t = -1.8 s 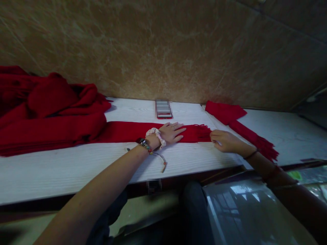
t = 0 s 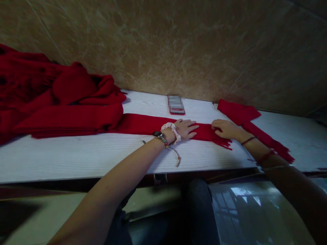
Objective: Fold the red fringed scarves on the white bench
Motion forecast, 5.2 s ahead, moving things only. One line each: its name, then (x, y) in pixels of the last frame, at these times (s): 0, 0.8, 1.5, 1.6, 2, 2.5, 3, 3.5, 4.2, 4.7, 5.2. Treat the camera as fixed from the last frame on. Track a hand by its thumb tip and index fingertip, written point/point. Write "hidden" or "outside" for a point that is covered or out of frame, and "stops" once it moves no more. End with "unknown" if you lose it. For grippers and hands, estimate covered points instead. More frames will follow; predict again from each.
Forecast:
red fringed scarf: (137, 125) (136, 124) (137, 124) (137, 124) (136, 124) (136, 125) (136, 123) (137, 124) (137, 124) (137, 124) (145, 125)
left hand: (195, 133)/(197, 127) (195, 133)/(197, 127) (194, 133)/(197, 127) (194, 133)/(196, 127) (194, 133)/(196, 126) (194, 133)/(197, 126) (194, 132)/(196, 126) (194, 133)/(196, 126) (195, 133)/(195, 123) (192, 133)/(189, 122) (195, 138)/(192, 124)
right hand: (216, 131)/(213, 132) (229, 129)/(228, 132) (227, 135)/(225, 136) (220, 136)/(218, 139) (238, 142)/(237, 145) (211, 141)/(206, 125) (205, 134)/(202, 121) (222, 132)/(218, 123) (220, 130)/(217, 120) (197, 138)/(195, 123) (209, 138)/(205, 122)

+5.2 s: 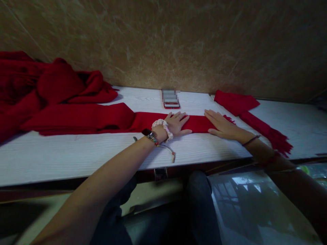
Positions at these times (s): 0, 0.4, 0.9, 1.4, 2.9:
red fringed scarf: (139, 122) (143, 121) stops
left hand: (191, 131)/(188, 118) (189, 131)/(185, 116) (187, 133)/(185, 116) (177, 118)/(176, 113) (176, 124)/(176, 114)
right hand: (205, 131)/(202, 115) (200, 131)/(196, 117) (193, 127)/(189, 116) (195, 118)/(191, 113) (182, 122)/(177, 113)

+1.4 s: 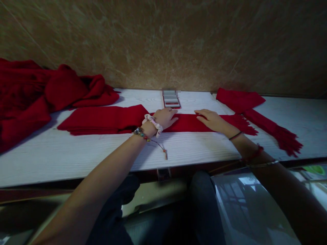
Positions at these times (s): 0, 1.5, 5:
red fringed scarf: (145, 120) (146, 121) (133, 126)
right hand: (196, 118)/(192, 113) (182, 122)/(177, 113) (153, 127)/(150, 119)

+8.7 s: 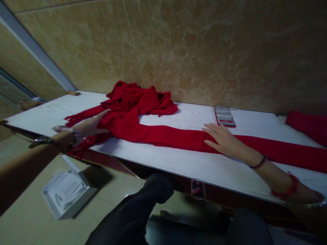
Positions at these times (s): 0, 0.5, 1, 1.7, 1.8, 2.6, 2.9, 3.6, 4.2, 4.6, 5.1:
red fringed scarf: (181, 139) (173, 139) (175, 139) (168, 138) (169, 138) (168, 137) (166, 138) (162, 136) (176, 138) (178, 136) (178, 135)
left hand: (111, 133)/(109, 112) (98, 120)/(96, 100) unknown
right hand: (203, 141)/(199, 131) (171, 145)/(165, 134) (174, 145)/(169, 134) (174, 144)/(169, 136) (174, 145)/(169, 136) (174, 146)/(169, 137) (173, 144)/(169, 135) (163, 142)/(163, 131) (218, 146)/(217, 136) (220, 144)/(216, 133) (299, 150)/(295, 140)

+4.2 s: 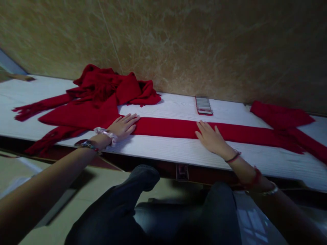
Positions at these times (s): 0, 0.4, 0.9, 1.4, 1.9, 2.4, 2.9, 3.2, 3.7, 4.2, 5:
left hand: (133, 125)/(138, 118) (184, 127)/(185, 118) (186, 129)/(189, 122) (202, 136)/(206, 128) (202, 136)/(206, 128) (198, 137)/(203, 128) (191, 134)/(197, 128) (201, 132)/(204, 125) (184, 133)/(185, 124) (192, 135)/(193, 126) (182, 133)/(187, 133)
right hand: (197, 133)/(196, 124) (198, 130)/(196, 121) (257, 132)/(255, 125) (264, 133)/(258, 127) (248, 134)/(242, 126) (253, 134)/(247, 125) unknown

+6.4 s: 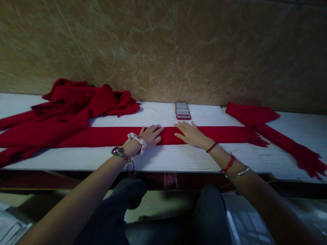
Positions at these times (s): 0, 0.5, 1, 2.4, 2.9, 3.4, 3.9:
red fringed scarf: (133, 134) (135, 134) (139, 134) (137, 137) (133, 137) (126, 138) (122, 140)
left hand: (160, 137)/(163, 128) (158, 136)/(162, 128) (177, 136)/(178, 126) (129, 137)/(132, 129) (128, 137)/(131, 129) (80, 135)/(75, 127) (77, 139)/(79, 129)
right hand: (175, 136)/(173, 127) (219, 131)/(214, 125) (217, 127)/(212, 119) (162, 139)/(158, 130) (136, 141)/(133, 130) (136, 142)/(133, 133) (108, 142)/(107, 133)

